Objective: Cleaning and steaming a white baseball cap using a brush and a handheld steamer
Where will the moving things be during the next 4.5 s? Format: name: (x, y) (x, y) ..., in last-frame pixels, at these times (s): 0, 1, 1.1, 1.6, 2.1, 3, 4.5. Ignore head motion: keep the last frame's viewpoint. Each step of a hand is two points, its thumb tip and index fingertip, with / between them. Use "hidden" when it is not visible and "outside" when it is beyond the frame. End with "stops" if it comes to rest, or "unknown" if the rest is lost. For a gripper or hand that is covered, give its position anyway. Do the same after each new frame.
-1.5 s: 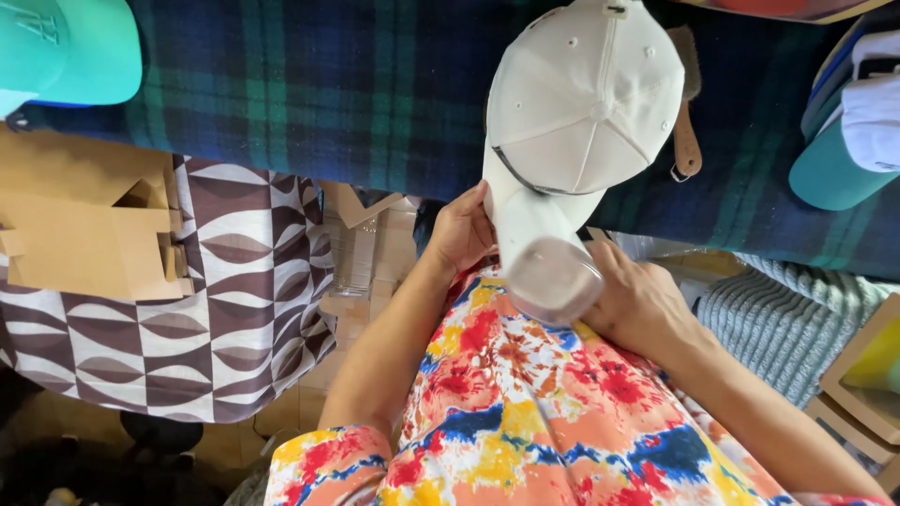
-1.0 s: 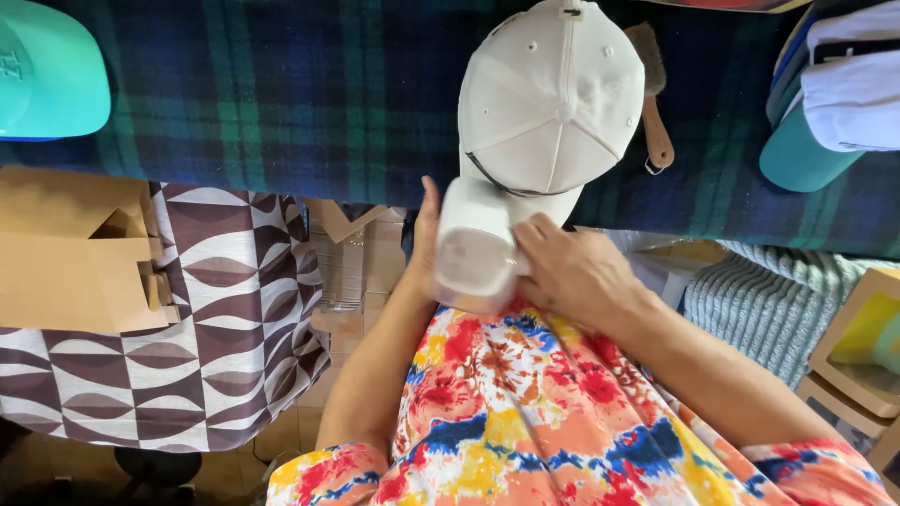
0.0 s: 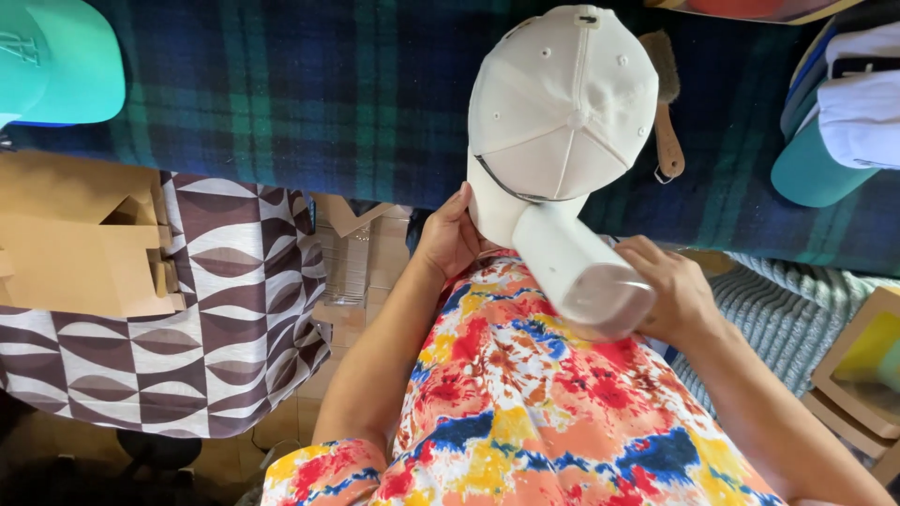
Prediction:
white baseball cap: (557, 121) (559, 123) (558, 124) (559, 120) (593, 115) (608, 121) (554, 94)
white handheld steamer: (579, 270) (636, 254) (663, 232) (566, 266) (626, 254) (644, 249) (526, 219)
left hand: (467, 182)/(485, 184) (474, 189)/(492, 181) (473, 187)/(490, 181) (475, 183)/(490, 187) (491, 79)/(493, 64) (595, 27)/outside (480, 259)/(473, 233)
right hand: (611, 300)/(612, 265) (661, 279)/(670, 251) (683, 266)/(697, 235) (584, 274)/(595, 262) (580, 278)/(592, 250) (590, 279)/(622, 246) (596, 30)/outside

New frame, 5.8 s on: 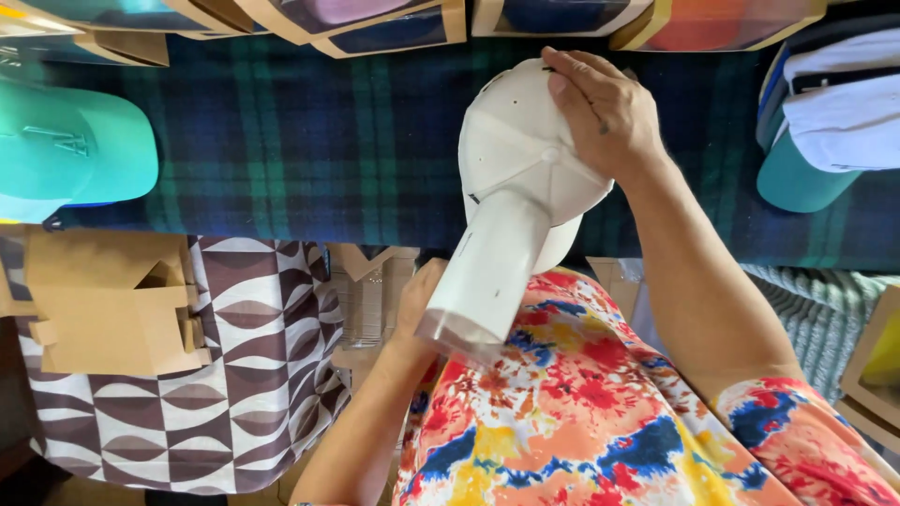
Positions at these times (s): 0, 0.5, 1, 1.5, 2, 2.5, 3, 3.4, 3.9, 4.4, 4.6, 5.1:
white baseball cap: (532, 152) (535, 163) (511, 120) (504, 120) (532, 146) (550, 130) (550, 130) (534, 143) (537, 145) (540, 163) (549, 154) (564, 151)
white handheld steamer: (485, 278) (448, 159) (392, 156) (461, 23) (531, 44) (469, 80) (806, 131) (681, 143) (693, 141) outside outside outside
left hand: (462, 288)/(448, 289) (466, 200)/(437, 182) (408, 194)/(403, 204) (462, 97)/(431, 123) (473, 112)/(458, 78) (437, 147)/(402, 111) (676, 247)/(703, 198) (559, 211)/(522, 162) (516, 126)/(512, 92) (496, 68)/(495, 39) (489, 85)/(468, 51) (527, 133)/(525, 95)
right hand: (562, 77)/(546, 55) (554, 83)/(552, 53) (561, 81)/(552, 50) (571, 80)/(575, 64) (612, 89)/(590, 83) (633, 93)/(624, 70) (747, 212)/(750, 189) (701, 212)/(700, 205) (724, 207)/(753, 197) (623, 17)/(666, 10) outside (695, 15)/(708, 35)

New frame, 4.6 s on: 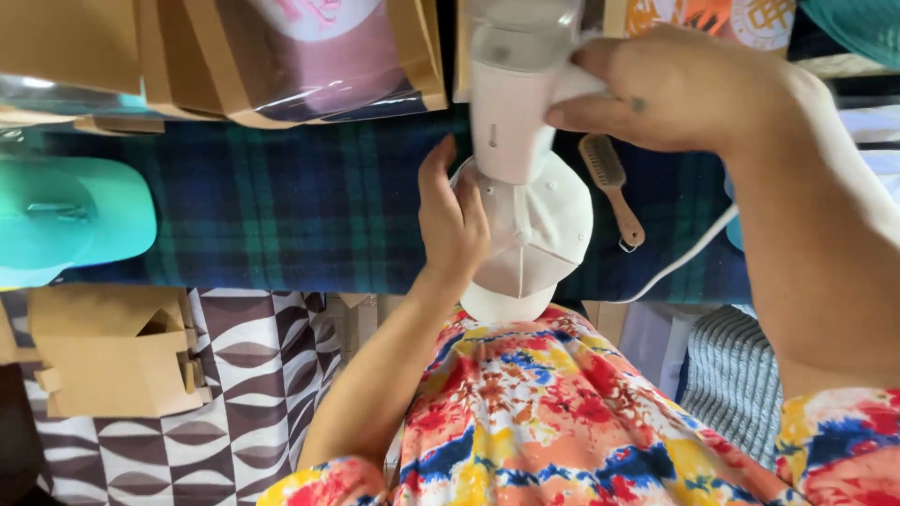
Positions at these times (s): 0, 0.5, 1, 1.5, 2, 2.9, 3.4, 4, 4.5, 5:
white baseball cap: (523, 236) (537, 234) (534, 233) (517, 227) (514, 243) (514, 243) (517, 243) (553, 241) (590, 213) (598, 215)
white handheld steamer: (517, 93) (632, 97) (642, 221) (685, 126) (307, 259) (317, 194) stops
wooden brush: (612, 188) (612, 188) (612, 188) (612, 188) (612, 188) (641, 210) (545, 203) (552, 236) (593, 212) (608, 228)
left hand: (465, 173)/(445, 142) (502, 217)/(499, 184) (498, 212)/(496, 181) (447, 190)/(444, 171) (383, 309)/(364, 279) (453, 294)/(440, 275) (478, 300)/(476, 287) (494, 278)/(490, 276) (524, 259)/(535, 258) (533, 256)/(539, 258)
right hand: (553, 118)/(576, 75) (649, 124)/(666, 128) (645, 241)/(627, 252) (659, 177)/(683, 194) (417, 361)/(393, 328) (667, 263)/(683, 225) (607, 245)/(582, 200) (609, 268)/(576, 251) (599, 274)/(602, 238) (602, 268)/(599, 246)

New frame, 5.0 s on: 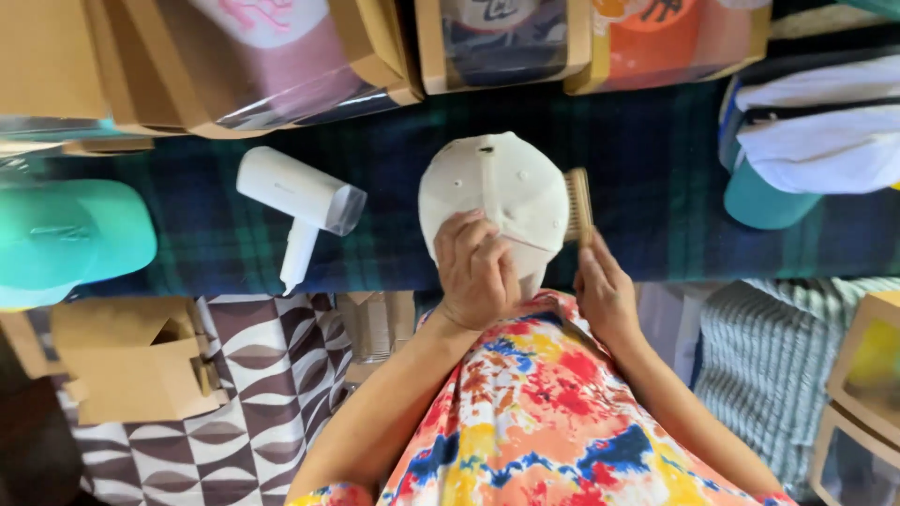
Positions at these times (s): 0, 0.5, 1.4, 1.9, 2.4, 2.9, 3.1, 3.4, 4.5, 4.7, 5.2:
white baseball cap: (498, 208) (487, 213) (469, 230) (457, 230) (458, 228) (460, 215) (462, 218) (466, 216) (495, 234) stops
wooden brush: (579, 211) (528, 218) (479, 193) (441, 138) (432, 159) (417, 223) (418, 231) (462, 229) (421, 135) (506, 213) (417, 230)
left hand: (500, 246)/(507, 248) (499, 250)/(506, 253) (432, 229)/(440, 202) (416, 151)/(409, 171) (407, 199)/(398, 198) (408, 258)/(408, 248) (413, 272)/(401, 247) (439, 276)/(424, 241) (402, 165)/(386, 180) (485, 266)/(466, 238) (421, 268)/(422, 276)
right hand: (587, 251)/(584, 229) (563, 275)/(560, 239) (523, 254)/(520, 245) (512, 245)/(518, 240) (512, 244)/(521, 239) (512, 244)/(519, 238) (508, 244)/(518, 241) (511, 244)/(517, 239) (518, 242)/(525, 228) (537, 229)/(544, 221) (541, 221)/(545, 181)

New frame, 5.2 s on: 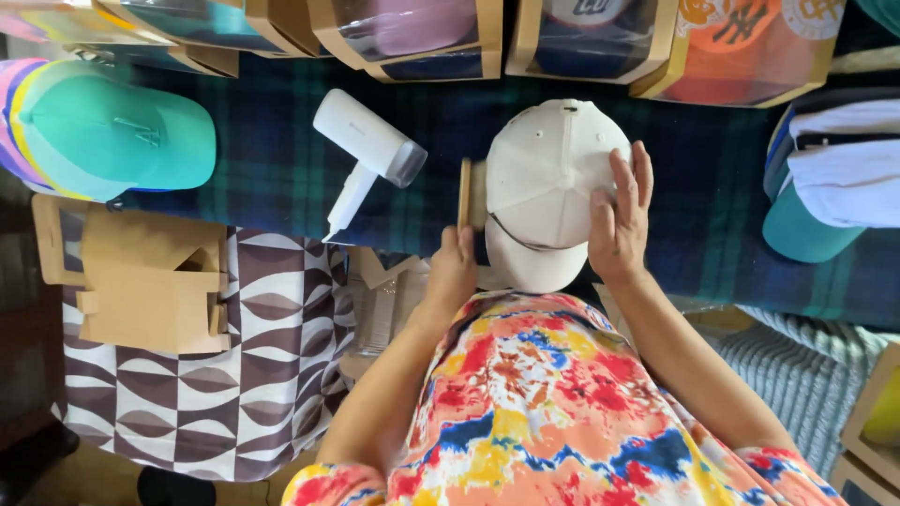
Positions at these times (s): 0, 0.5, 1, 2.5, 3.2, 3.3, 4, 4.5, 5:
white baseball cap: (553, 194) (556, 193) (561, 179) (546, 193) (548, 200) (547, 202) (556, 196) (486, 153) (483, 148)
wooden brush: (470, 197) (491, 165) (500, 198) (611, 234) (719, 160) (712, 165) (784, 159) stops
left hand: (469, 230)/(465, 242) (472, 215)/(463, 229) (522, 250)/(535, 243) (485, 237)/(488, 244) (486, 240)/(491, 248) (486, 239)/(490, 248) (491, 196)/(482, 178) (420, 149)/(423, 136) (417, 155)/(407, 139)
right hand: (601, 192)/(615, 152) (612, 197)/(628, 156) (525, 261)/(533, 236) (625, 275)/(656, 279) (674, 222)/(690, 216) (687, 220)/(705, 199) (643, 170)/(608, 151) (556, 112)/(548, 112) (546, 102)/(545, 96)

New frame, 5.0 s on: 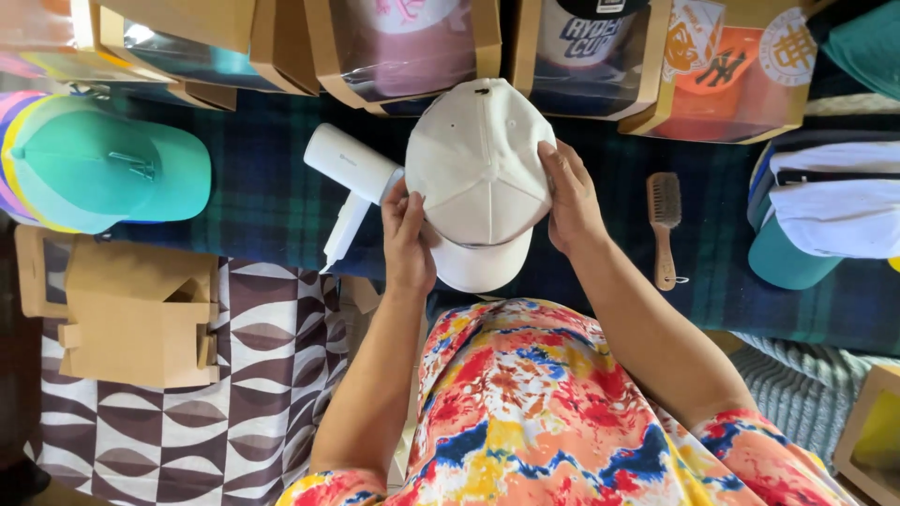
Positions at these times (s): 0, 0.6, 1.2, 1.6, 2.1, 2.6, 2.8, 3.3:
white baseball cap: (480, 183) (619, 251) (585, 274) (606, 280) (622, 278) (605, 278) (585, 274) (603, 267)
left hand: (416, 192)/(405, 174) (546, 241)/(556, 218) (518, 270)/(533, 246) (592, 288)/(589, 230) (629, 251)/(615, 260) (601, 234)/(589, 247) (621, 230)/(606, 240) (609, 213)/(602, 222)
right hand: (541, 142)/(538, 134) (697, 256)/(708, 206) (651, 279)/(644, 266) (670, 268)/(658, 266) (708, 241)/(672, 206) (647, 287)/(640, 280) (635, 280)/(635, 263) (627, 250)/(601, 241)

